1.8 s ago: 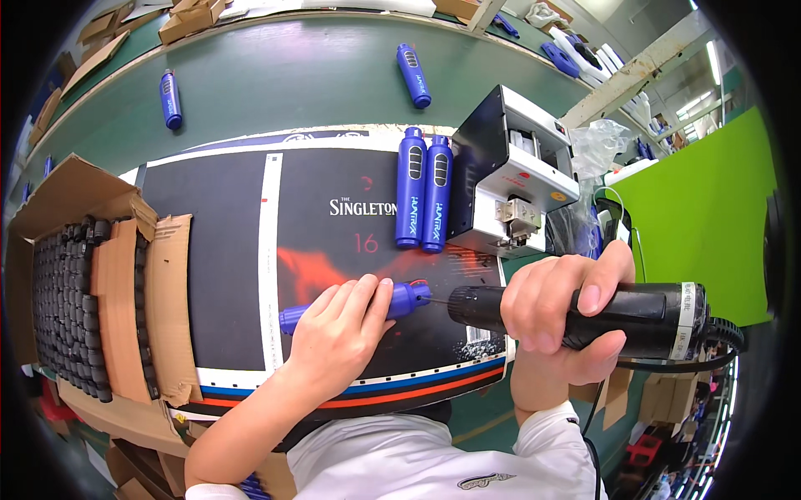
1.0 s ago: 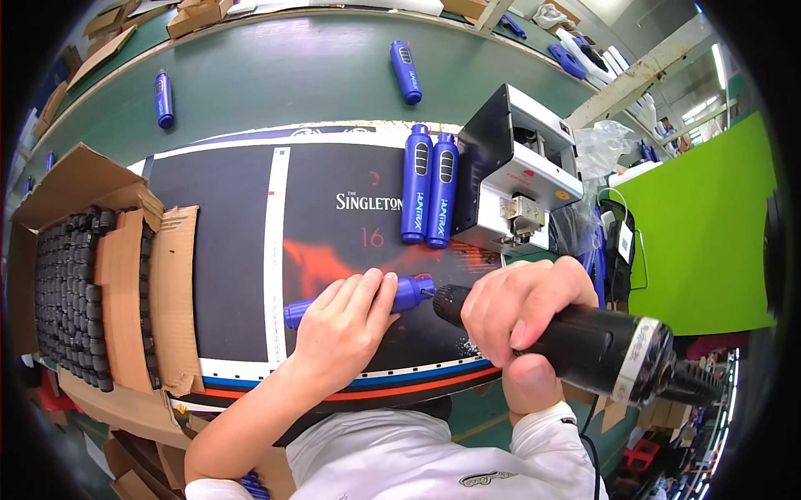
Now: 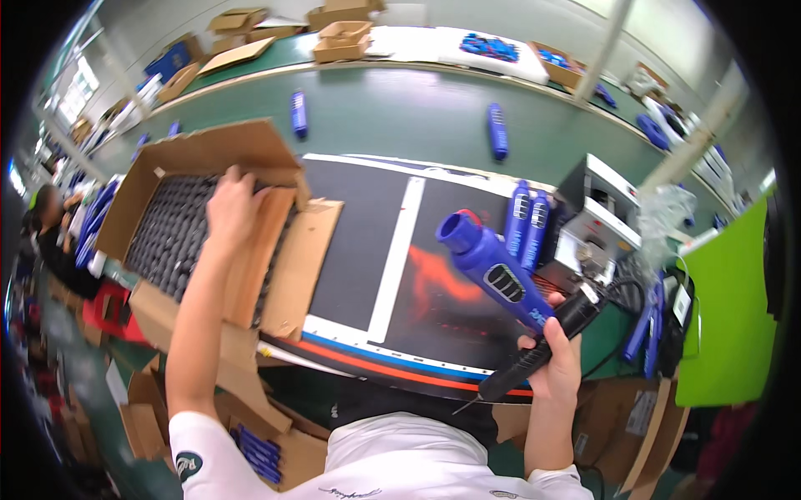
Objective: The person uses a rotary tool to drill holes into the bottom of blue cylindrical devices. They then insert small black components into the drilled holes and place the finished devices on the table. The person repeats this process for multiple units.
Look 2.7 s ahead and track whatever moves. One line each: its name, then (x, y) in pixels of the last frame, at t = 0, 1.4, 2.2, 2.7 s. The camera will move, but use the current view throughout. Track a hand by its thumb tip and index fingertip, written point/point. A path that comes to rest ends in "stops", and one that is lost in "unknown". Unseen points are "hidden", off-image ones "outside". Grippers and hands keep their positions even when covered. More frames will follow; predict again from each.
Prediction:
black electric screwdriver: (544, 344) (614, 365) (634, 370) (619, 323)
blue cylindrical device: (498, 275) (537, 332) (539, 336) (530, 312)
left hand: (262, 189)/(249, 181) (449, 333)/(468, 297) (447, 333)/(464, 305) (462, 328)/(476, 307)
right hand: (547, 321)/(554, 294) (591, 365)/(616, 334) (587, 367)/(633, 324) (554, 330)/(596, 291)

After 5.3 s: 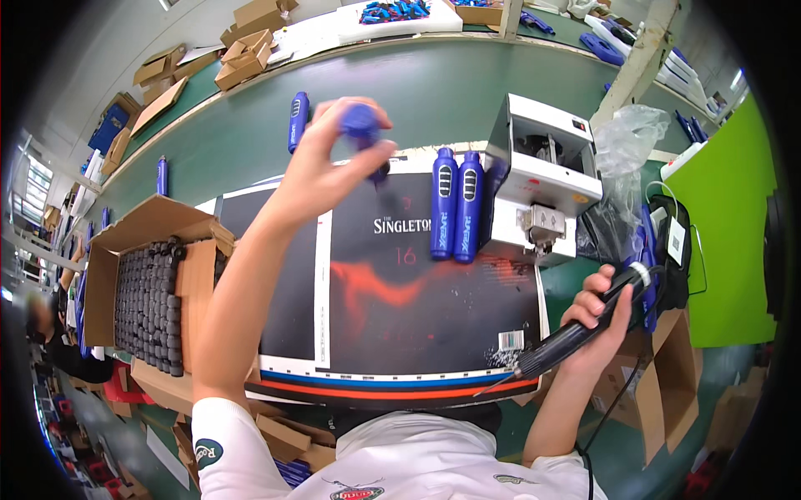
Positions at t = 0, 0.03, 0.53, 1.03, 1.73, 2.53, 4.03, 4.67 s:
black electric screwdriver: (582, 327) (579, 326) (547, 325) (556, 328) (663, 297) (655, 244) (528, 319) (483, 328)
blue cylindrical device: (365, 140) (379, 129) (347, 120) stops
blue cylindrical device: (298, 121) (298, 121) (288, 114) (373, 286) (400, 317) (399, 311) (383, 323) (381, 323)
small black component: (380, 171) (379, 166) (349, 88) stops
left hand: (385, 151)/(385, 114) (381, 147)/(389, 114) (290, 126)/(276, 113) (366, 317)/(384, 270) (404, 329)/(423, 296) (404, 331)/(418, 297) (419, 338)/(428, 307) (419, 339)/(426, 308)
right hand: (628, 289)/(609, 269) (622, 290)/(603, 271) (574, 299)/(559, 287) (607, 303)/(581, 287) (727, 305)/(717, 259) (708, 225)/(668, 192) (598, 356)/(553, 281) (469, 345)/(484, 290)

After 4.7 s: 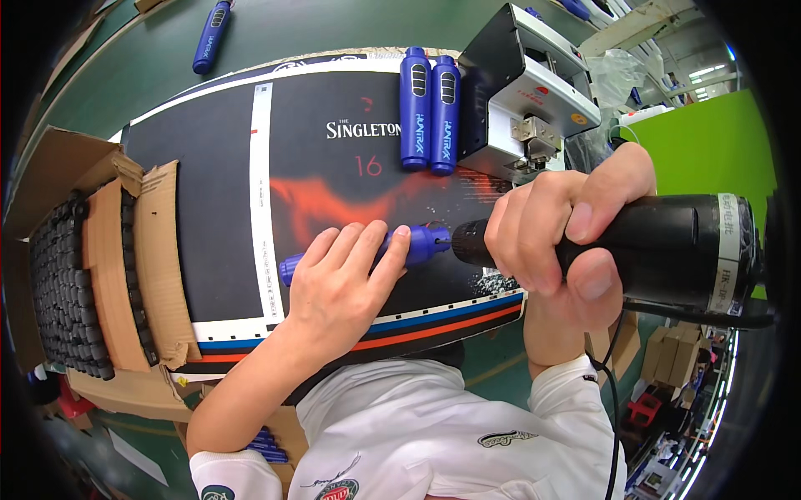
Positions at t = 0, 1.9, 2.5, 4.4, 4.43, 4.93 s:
black electric screwdriver: (607, 246) (584, 283) (591, 289) (562, 258) (553, 257) (528, 256)
blue cylindrical device: (365, 254) (498, 254) (500, 276) (378, 8) (383, 0) (294, 8)
small black component: hidden (344, 281) (383, 301) (343, 88) (329, 59) hidden
left hand: (390, 270)/(403, 231) (351, 302)/(336, 228) (380, 313)/(381, 259) (350, 46)/(344, 23) (338, 26)/(332, 0) (261, 11)/outside
right hand: (603, 271)/(588, 195) (585, 271)/(577, 227) (583, 285)/(585, 236) (608, 226)/(589, 195) (595, 230)/(575, 204) (564, 230)/(547, 211)

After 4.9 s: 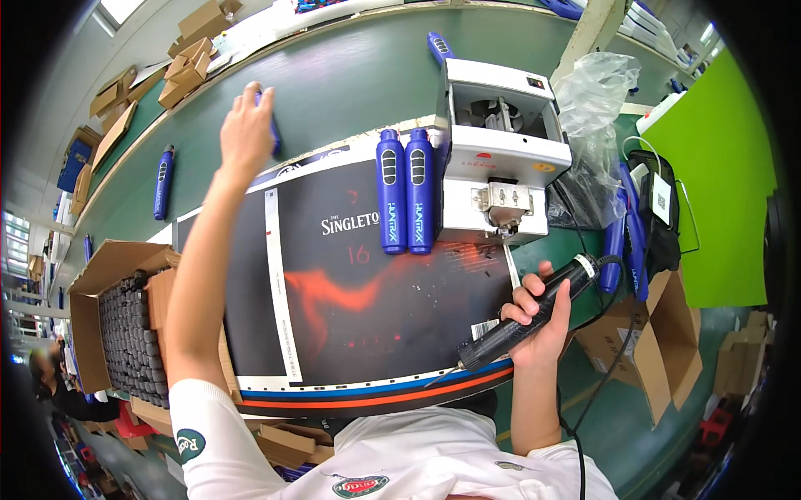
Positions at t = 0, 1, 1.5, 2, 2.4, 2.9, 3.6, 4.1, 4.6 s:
black electric screwdriver: (528, 314) (619, 300) (649, 263) (595, 186) (584, 210) (628, 214) (601, 161) (615, 173) (603, 225)
blue cylindrical device: (269, 125) (234, 149) stops
blue cylindrical device: (390, 191) (352, 312) (362, 312) stops
left hand: (258, 117)/(272, 89) (364, 322)/(370, 292) (371, 329)/(375, 297) (376, 332)/(378, 301) stops
right hand: (567, 281)/(547, 264) (706, 299)/(675, 248) (748, 282)/(716, 209) (620, 76)/(591, 127) (662, 138)/(588, 134) (725, 176)/(672, 135) (633, 65)/(596, 75) (660, 85)/(622, 94) (685, 157)/(634, 143)

